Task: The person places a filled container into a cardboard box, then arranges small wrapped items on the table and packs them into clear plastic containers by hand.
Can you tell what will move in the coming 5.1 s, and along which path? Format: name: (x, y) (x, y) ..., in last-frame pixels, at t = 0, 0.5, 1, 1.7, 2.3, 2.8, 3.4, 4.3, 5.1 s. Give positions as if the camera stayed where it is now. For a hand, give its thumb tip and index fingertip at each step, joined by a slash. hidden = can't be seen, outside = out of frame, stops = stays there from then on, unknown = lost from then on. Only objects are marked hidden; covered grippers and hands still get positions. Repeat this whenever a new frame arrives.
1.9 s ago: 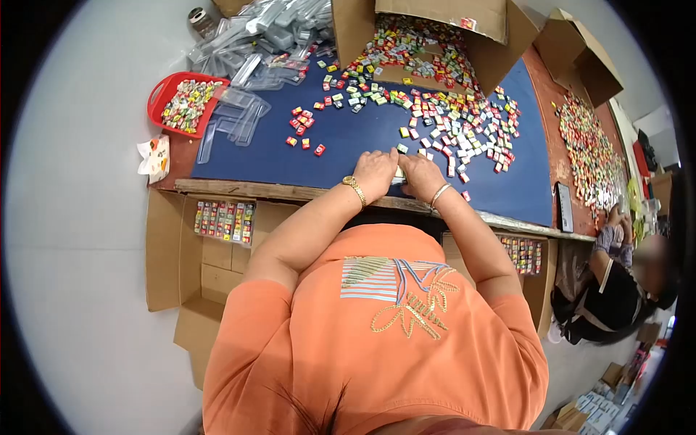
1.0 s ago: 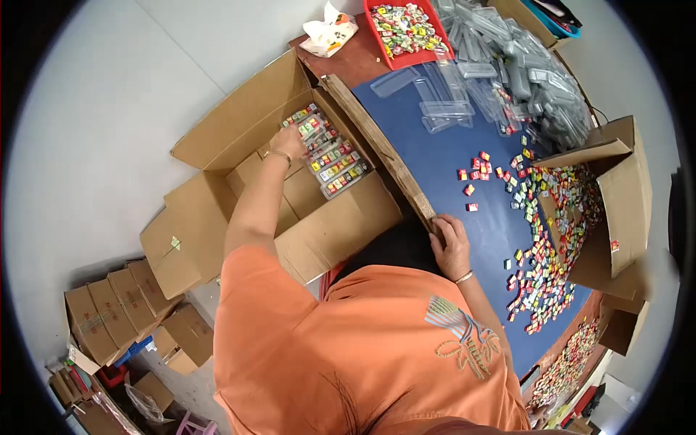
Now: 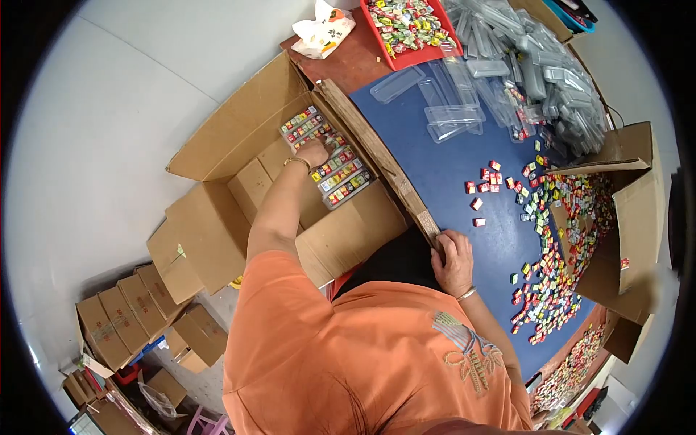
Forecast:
clear plastic tray: hidden hidden (461, 115) (491, 285) (490, 302) stops
left hand: (331, 148)/(322, 149) (316, 122)/(307, 116) (452, 122)/(445, 113) (477, 284)/(486, 280) (516, 280)/(526, 276) (508, 272)/(515, 266) (522, 245)/(530, 243) (529, 266)/(537, 257) (495, 274)/(511, 264)
right hand: (436, 252)/(440, 237) (436, 251)/(441, 237) (468, 270)/(477, 258) (517, 284)/(530, 276) (535, 280)/(540, 277) (519, 280)/(524, 282) (511, 293)/(518, 289) (529, 272)/(536, 269) (528, 293)/(533, 286)

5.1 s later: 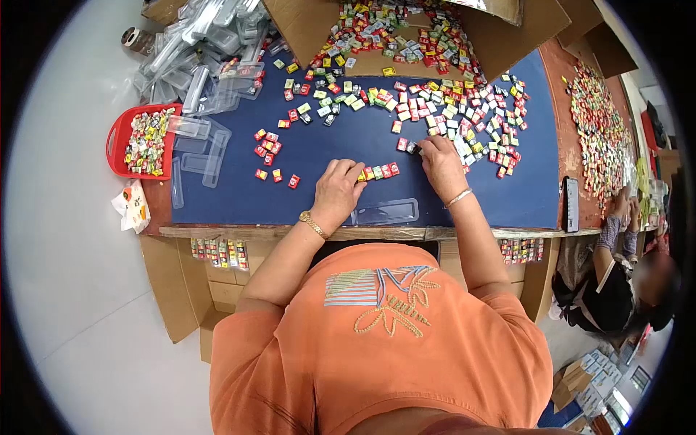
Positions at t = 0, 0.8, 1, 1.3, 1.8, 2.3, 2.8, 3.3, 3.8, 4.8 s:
row of small wrapped items: (377, 172) (376, 174) (383, 173) (376, 174) (377, 180) (383, 202) (388, 201) (385, 162) (376, 153) (389, 157)
left hand: (362, 188)/(363, 165) (372, 183)/(371, 169) (375, 183)/(373, 169) (368, 190)/(365, 164) (364, 189)/(367, 176) (363, 211)/(368, 204) (373, 216)/(380, 196) (372, 167)/(375, 149) (359, 158)/(357, 144) (372, 166)/(373, 151)
right hand: (424, 155)/(418, 145) (393, 178)/(387, 169) (402, 179)/(398, 162) (393, 190)/(386, 165) (389, 189)/(385, 178) (408, 218)/(404, 205) (408, 216)/(402, 196) (400, 172)/(397, 160) (385, 166)/(388, 158) (407, 169)/(406, 151)

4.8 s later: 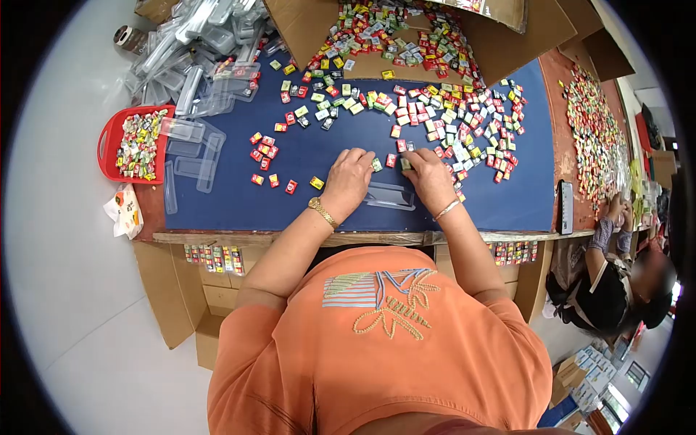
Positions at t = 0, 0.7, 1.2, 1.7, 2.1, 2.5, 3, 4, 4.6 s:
row of small wrapped items: (387, 162) (392, 165) (394, 175) (379, 173) (381, 173) (383, 172) (383, 172) (384, 201) (370, 190)
left hand: (371, 172)/(372, 156) (387, 174)/(387, 165) (389, 180)/(396, 167) (361, 178)/(365, 161) (363, 176)/(365, 161) (332, 128)/(331, 117) (351, 169)/(350, 154) (369, 207)/(375, 192) (358, 200)/(362, 191)
right hand: (406, 174)/(405, 156) (410, 161)/(413, 145) (411, 168)/(412, 160) (403, 167)/(399, 161) (418, 171)/(417, 159) (433, 149)/(436, 143) (428, 144)/(427, 136) (401, 210)/(397, 196) (384, 201)/(384, 192)

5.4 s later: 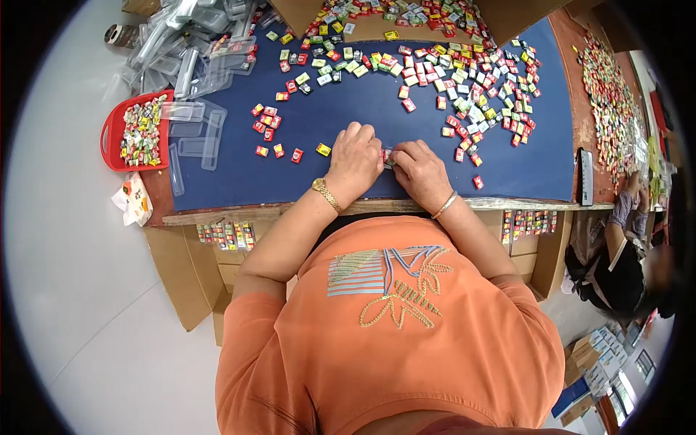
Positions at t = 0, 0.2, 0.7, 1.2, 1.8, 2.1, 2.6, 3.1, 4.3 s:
clear plastic tray: (385, 160) (385, 159) (370, 153) (366, 152) (384, 160) (390, 182) (384, 180) stops
clear plastic tray: (213, 139) (213, 139) (213, 139) (213, 139) (213, 139) (213, 139) (220, 135) (341, 169) (336, 164)
row of small wrapped items: (385, 157) (380, 153) (372, 154) (368, 154) (384, 159) (390, 182) stops
left hand: (376, 156)/(374, 152) (373, 153)/(367, 151) (366, 167)/(365, 150) (364, 166)/(363, 154) (366, 169)/(363, 149) (346, 182)/(339, 167) (216, 161)/(212, 152) (330, 175)/(330, 162) (351, 117)/(344, 101)
right hand: (399, 166)/(394, 156) (398, 165)/(393, 155) (387, 160)/(382, 154) (378, 161)/(376, 155) (406, 172)/(406, 153) (416, 186)/(410, 169) (380, 148)/(377, 139) (330, 98)/(323, 93) (353, 87)/(350, 82)

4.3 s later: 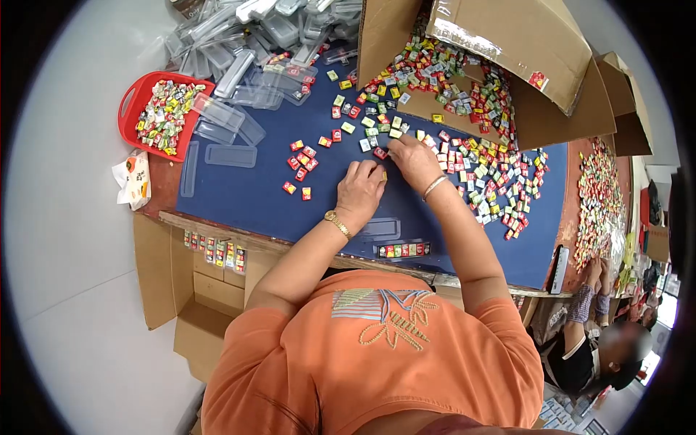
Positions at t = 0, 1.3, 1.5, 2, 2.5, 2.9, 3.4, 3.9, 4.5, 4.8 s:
clear plastic tray: (375, 229) (375, 229) (375, 229) (375, 229) (375, 229) (375, 229) (372, 232) (396, 256) (410, 245) (402, 248)
row of small wrapped items: hidden (377, 190) (377, 190) (375, 191) (375, 189) (370, 226) (370, 227) (395, 253) (407, 242) (400, 245)
left hand: (383, 184)/(382, 168) (372, 148)/(372, 135) (364, 161)/(365, 151) (350, 216)/(347, 199) (364, 204)/(369, 179) (362, 235)/(368, 219) (348, 237)/(349, 220) (381, 264)/(384, 245) (384, 254)/(391, 234) (380, 258)/(388, 237)
right hand: (392, 156)/(391, 152) (413, 169)/(411, 159) (416, 174)/(411, 163) (401, 187)/(398, 176) (391, 199)/(383, 180) (385, 230)/(377, 218) (395, 227)/(398, 219) (419, 252)/(416, 242) (427, 256)/(434, 233) (417, 259)/(417, 237)

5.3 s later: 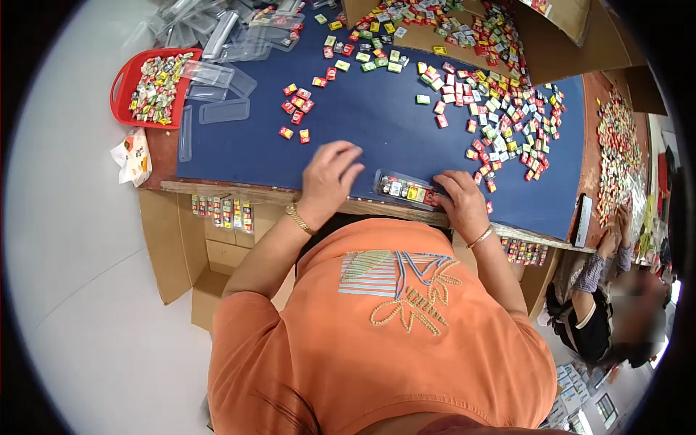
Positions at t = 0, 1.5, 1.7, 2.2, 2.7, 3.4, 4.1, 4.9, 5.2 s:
clear plastic tray: (224, 111) (224, 111) (224, 111) (360, 140) (361, 138) (361, 138) (361, 138) (378, 148) (388, 158)
left hand: (358, 168)/(358, 150) (337, 116)/(331, 100) (342, 114)/(335, 102) (345, 133)/(344, 121) (354, 124)/(349, 111) (348, 114)/(343, 104) (344, 106)/(341, 92) (349, 133)/(346, 116) (358, 128)/(354, 114)
right hand: (439, 195)/(439, 179) (383, 102)/(390, 93) (366, 103)/(377, 96) (363, 102)/(364, 93) (380, 116)/(386, 101) (390, 120)/(392, 111) (409, 80)/(406, 75) (398, 145)/(401, 136) (424, 109)/(424, 97)

